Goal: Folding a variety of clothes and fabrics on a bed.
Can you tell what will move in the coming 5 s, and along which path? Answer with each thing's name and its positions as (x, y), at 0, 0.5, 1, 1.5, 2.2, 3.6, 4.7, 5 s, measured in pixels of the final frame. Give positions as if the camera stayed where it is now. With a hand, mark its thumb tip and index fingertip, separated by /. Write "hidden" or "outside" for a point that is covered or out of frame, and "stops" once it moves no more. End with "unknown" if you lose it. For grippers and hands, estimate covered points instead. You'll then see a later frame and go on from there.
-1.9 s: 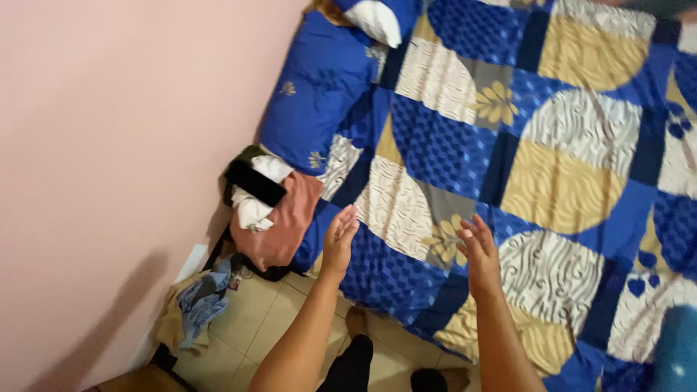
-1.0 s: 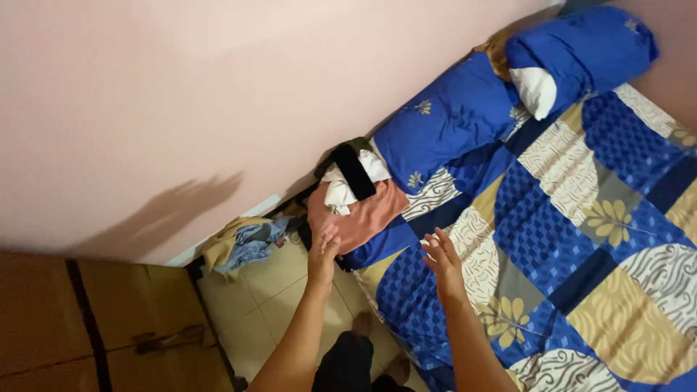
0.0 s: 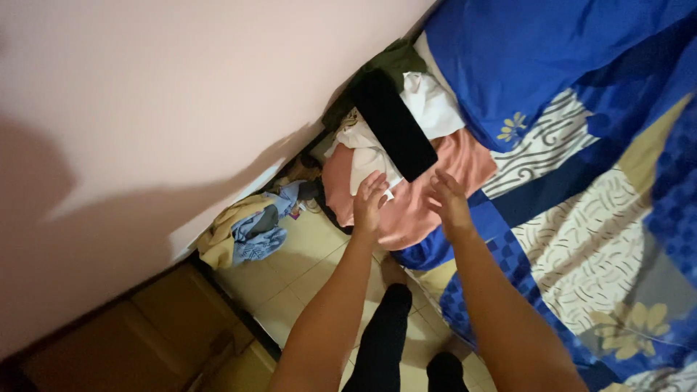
folded black cloth: (394, 125) (398, 105) (388, 140) (375, 113) hidden hidden hidden hidden
left hand: (382, 184)/(377, 171) (398, 146)/(405, 148) (385, 140)/(377, 123) (370, 124)/(358, 86) unknown
right hand: (435, 181)/(434, 170) (428, 135)/(432, 131) (419, 194)/(415, 185) (392, 144)/(395, 115) outside unknown

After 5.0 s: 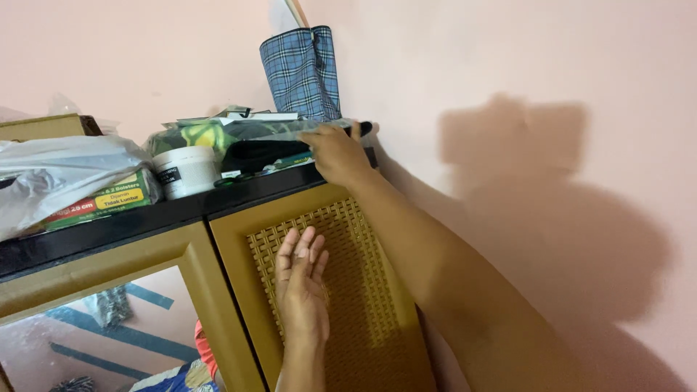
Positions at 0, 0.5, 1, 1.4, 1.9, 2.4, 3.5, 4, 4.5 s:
folded black cloth: (289, 150) (256, 162) (256, 162) hidden hidden hidden hidden hidden hidden
left hand: (300, 249)/(295, 230) (291, 264)/(286, 243) (379, 340)/(382, 310) outside outside outside outside outside outside
right hand: (321, 150)/(297, 133) (301, 155)/(310, 119) (497, 365)/(509, 294) outside unknown

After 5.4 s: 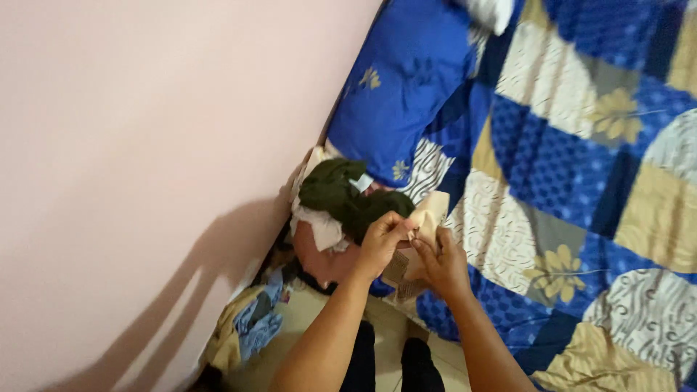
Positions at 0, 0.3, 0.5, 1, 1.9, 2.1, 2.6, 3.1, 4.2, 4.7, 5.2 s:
peach patterned scarf: (419, 240) (451, 287) (475, 340) (523, 372) outside outside outside outside outside outside outside
left hand: (408, 224)/(404, 235) (410, 212)/(412, 224) (472, 255)/(461, 250) (452, 297)/(458, 283) outside outside (475, 233)/(484, 222) (323, 121)/(338, 117) outside outside outside
right hand: (417, 238)/(432, 237) (490, 271)/(489, 270) (510, 280)/(509, 280) (630, 348)/(631, 322) outside outside outside outside outside outside outside

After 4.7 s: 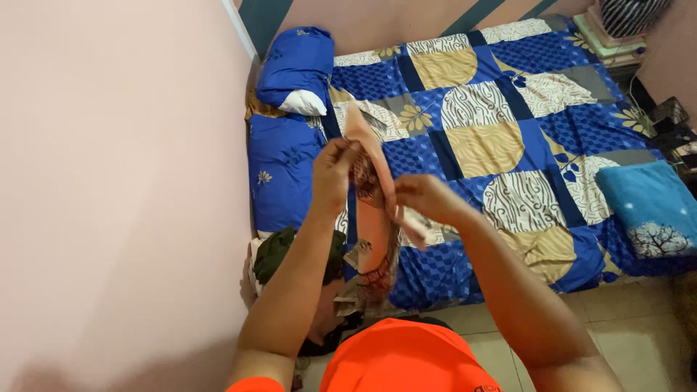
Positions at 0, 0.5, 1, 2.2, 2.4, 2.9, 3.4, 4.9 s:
peach patterned scarf: (372, 212) (376, 205) (388, 204) (397, 198) (396, 204) (412, 190) (433, 186) (423, 222)
left hand: (357, 146)/(360, 149) (348, 124)/(353, 129) (347, 113)/(351, 116) (322, 187)/(310, 176) (255, 176)/(256, 175) (243, 165)/(233, 162) (213, 156)/(219, 131) (224, 204)/(225, 199)
right hand: (395, 200)/(392, 197) (410, 167)/(406, 174) (415, 182)/(427, 173) (514, 150)/(505, 135) (592, 138)/(581, 126) outside/(687, 96) unknown

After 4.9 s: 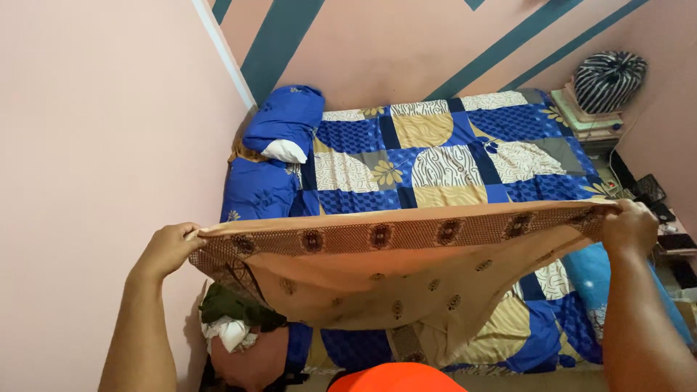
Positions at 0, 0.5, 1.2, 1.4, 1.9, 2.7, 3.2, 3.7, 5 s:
peach patterned scarf: (397, 272) (382, 205) (393, 253) (399, 208) (379, 269) (371, 282) (370, 281) (368, 282) (390, 267)
left hand: (207, 239)/(208, 235) (168, 135)/(164, 141) (267, 152)/(269, 153) (202, 117)/(205, 114) (338, 246)/(338, 246) (372, 245)/(377, 245) (371, 249)/(375, 247) (367, 251)/(370, 248) (343, 256)/(341, 256)
right hand: (617, 210)/(614, 206) (574, 129)/(568, 126) (516, 167)/(513, 170) (606, 123)/(604, 120) (417, 247)/(418, 252) (380, 249)/(380, 244) (377, 250)/(375, 243) (376, 257)/(370, 245) (421, 203)/(412, 202)

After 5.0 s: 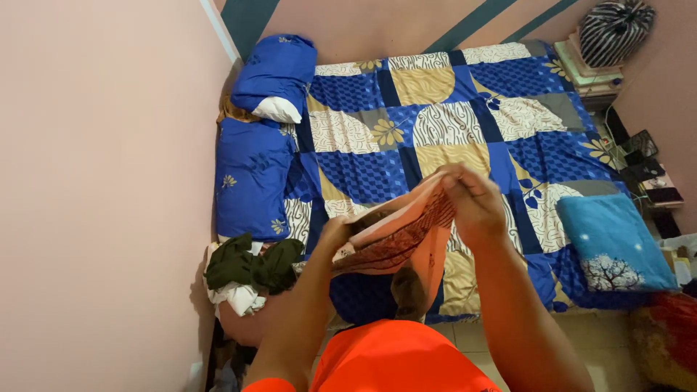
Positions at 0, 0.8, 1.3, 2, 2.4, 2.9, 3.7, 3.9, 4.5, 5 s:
peach patterned scarf: (403, 237) (371, 189) (364, 117) (349, 105) (374, 156) (391, 17) (385, 249) (389, 261) (381, 245) (364, 251)
left hand: (352, 217)/(350, 217) (228, 91)/(240, 85) outside (158, 16)/(185, 11) outside unknown
right hand: (449, 180)/(438, 178) (532, 126)/(527, 130) (669, 10)/outside outside outside/(559, 3) (545, 78)/(531, 84) (481, 317)/(479, 326) (476, 310)/(473, 317) (454, 242)/(453, 245) (410, 216)/(411, 217)

